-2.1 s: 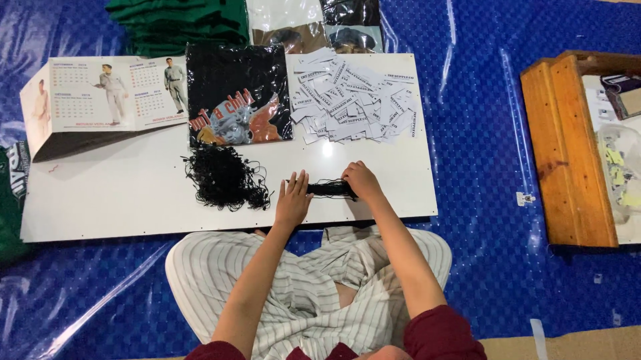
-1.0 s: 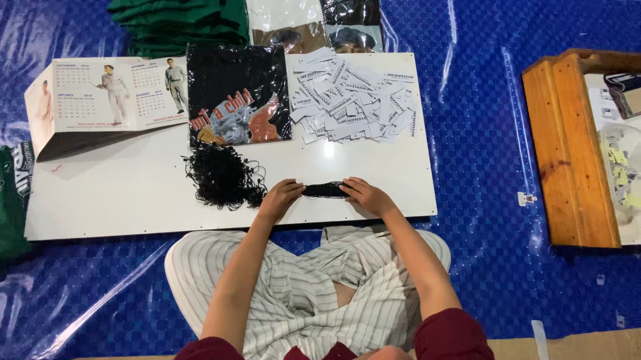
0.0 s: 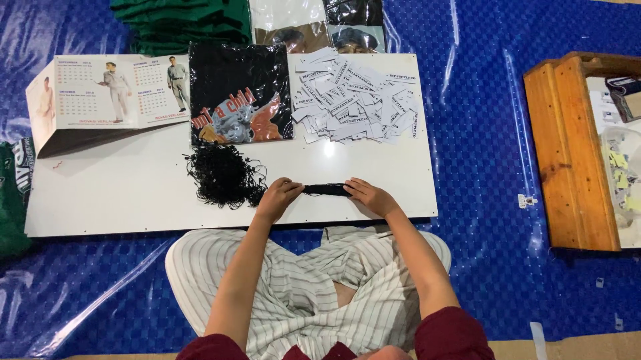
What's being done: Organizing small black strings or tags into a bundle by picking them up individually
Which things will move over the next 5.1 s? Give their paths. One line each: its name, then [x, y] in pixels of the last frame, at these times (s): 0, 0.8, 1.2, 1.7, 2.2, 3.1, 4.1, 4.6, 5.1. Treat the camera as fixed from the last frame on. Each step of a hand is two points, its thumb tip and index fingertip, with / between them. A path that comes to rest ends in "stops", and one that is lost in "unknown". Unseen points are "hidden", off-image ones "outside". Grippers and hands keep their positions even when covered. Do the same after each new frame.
single black string: hidden hidden hidden hidden hidden hidden hidden [262, 200] [311, 225]
left hand: [296, 192]/[302, 189] [298, 192]/[303, 188] [288, 190]/[292, 179] [294, 206]/[291, 201] [296, 205]/[289, 194] [316, 215]/[311, 196] [268, 203]/[264, 201] [266, 199]/[269, 195] [310, 228]/[313, 223]
right hand: [350, 196]/[343, 187] [350, 197]/[343, 185] [356, 196]/[354, 176] [358, 209]/[350, 204] [360, 207]/[352, 199] [346, 207]/[336, 200] [354, 216]/[344, 206] [355, 213]/[346, 205] [319, 226]/[318, 219]

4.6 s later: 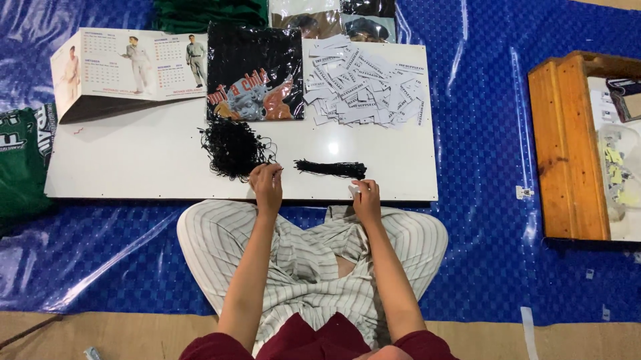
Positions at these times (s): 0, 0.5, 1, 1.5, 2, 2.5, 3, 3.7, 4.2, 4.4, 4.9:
single black string: [274, 170] [318, 199] [322, 199] [328, 179] [331, 165] [330, 165] hidden hidden hidden hidden hidden
single black string: hidden hidden hidden hidden hidden hidden hidden [270, 165] [253, 159] [261, 153] [316, 190]
left hand: [278, 170]/[281, 166] [317, 201]/[320, 197] [316, 201]/[320, 197] [296, 177]/[297, 176] [300, 165]/[295, 161] [298, 163]/[292, 163] [271, 161]/[267, 155] [277, 167]/[269, 167] [249, 158]/[246, 156] [256, 159]/[257, 159] [317, 197]/[319, 188]
right hand: [360, 192]/[352, 183] [325, 200]/[325, 194] [327, 198]/[326, 197] [362, 180]/[362, 180] [365, 167]/[366, 167] [365, 169]/[366, 169] [366, 177]/[365, 173] [365, 180]/[364, 176] [364, 181]/[362, 177] [370, 180]/[370, 175] [322, 190]/[326, 177]

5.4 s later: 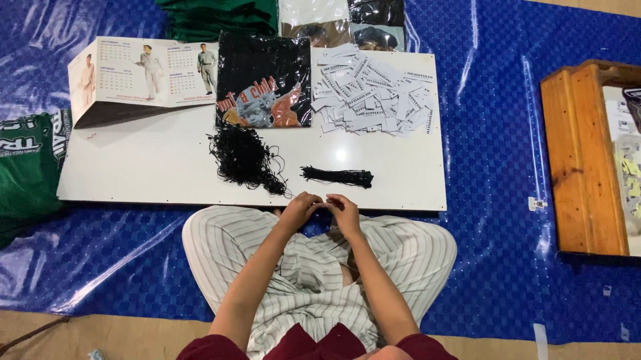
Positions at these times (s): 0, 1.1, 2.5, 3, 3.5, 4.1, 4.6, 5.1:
single black string: [324, 202] [338, 173] hidden hidden hidden hidden hidden hidden
single black string: hidden hidden [284, 170] [282, 175] [323, 202] [316, 198] [337, 198] [340, 188]
left hand: [321, 205]/[321, 201] [310, 173]/[308, 171] [282, 176]/[282, 170] [279, 181]/[271, 170] [322, 210]/[326, 205] [323, 204]/[325, 184] [320, 201]/[322, 201] [313, 193]/[314, 190]
right hand: [324, 202]/[326, 195] [367, 176]/[370, 171] [376, 186]/[376, 177] [376, 188]/[376, 178] [333, 198]/[328, 192] [326, 198]/[323, 195] [355, 189]/[356, 183] [372, 185]/[376, 182]

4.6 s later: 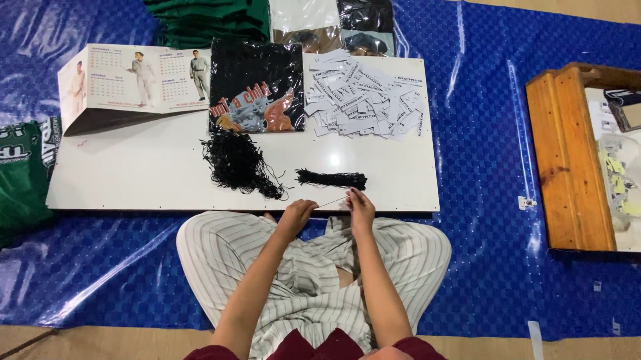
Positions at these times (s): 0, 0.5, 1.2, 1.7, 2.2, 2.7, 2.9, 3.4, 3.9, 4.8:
single black string: [333, 202] [336, 192] [334, 176] hidden hidden hidden hidden hidden hidden hidden
single black string: hidden hidden hidden hidden [277, 179] [283, 175] [280, 173] [297, 188] [314, 203] [322, 190]
left hand: [316, 205]/[318, 205] [309, 197]/[309, 195] [305, 176]/[304, 174] [275, 177]/[274, 171] [283, 190]/[276, 185] [285, 177]/[282, 175] [272, 172]/[269, 173] [304, 193]/[306, 189] [314, 206]/[315, 203] [291, 188]/[290, 186]
right hand: [351, 193]/[351, 187] [367, 188]/[371, 185] [364, 179]/[367, 178] [370, 183]/[373, 179] [369, 186]/[371, 180] [369, 186]/[370, 181] [370, 185]/[372, 180] [344, 193]/[342, 190] [318, 203]/[316, 202] [358, 194]/[358, 194]

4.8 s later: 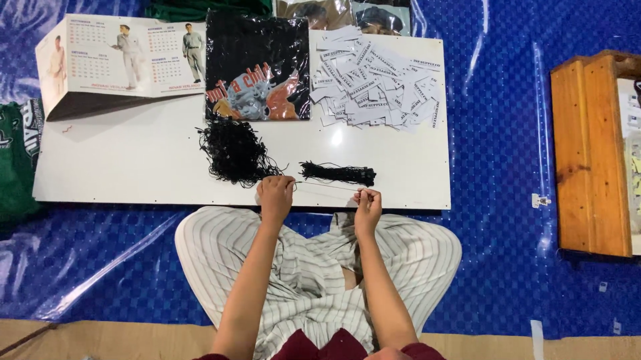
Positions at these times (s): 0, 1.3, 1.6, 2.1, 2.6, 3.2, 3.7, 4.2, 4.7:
single black string: hidden hidden hidden hidden hidden hidden [279, 173] [312, 204] [321, 195]
left hand: [294, 183]/[293, 180] [300, 180]/[291, 170] [286, 181]/[286, 178] [314, 220]/[315, 217] [304, 208]/[304, 208] [250, 167]/[237, 158] [281, 187]/[278, 183] [316, 206]/[311, 204] [309, 196]/[306, 193]
right hand: [365, 191]/[365, 190] [374, 178]/[379, 175] [370, 184]/[376, 179] [306, 219]/[298, 215] [306, 207]/[301, 203] [329, 200]/[326, 190] [329, 200]/[325, 193] [319, 205]/[315, 200] [336, 197]/[338, 193]

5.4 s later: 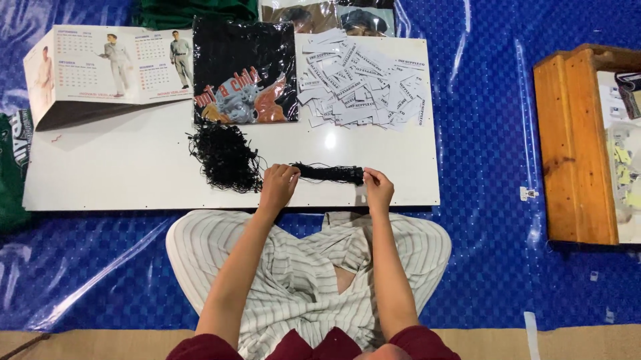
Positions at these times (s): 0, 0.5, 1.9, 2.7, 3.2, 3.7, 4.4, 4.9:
single black string: hidden hidden [233, 142] [299, 194] [327, 187] [329, 169] hidden hidden
left hand: [301, 175]/[298, 172] [302, 175]/[300, 172] [231, 131]/[222, 134] [317, 208]/[317, 203] [304, 190]/[303, 188] [300, 172]/[298, 170] [317, 185]/[321, 166] [311, 177]/[311, 169]
right hand: [365, 173]/[366, 169] [361, 178]/[363, 174] [367, 182]/[371, 174] [319, 201]/[316, 197] [350, 187]/[352, 187] [360, 171]/[363, 172] [344, 178]/[343, 159] [346, 180]/[345, 169]

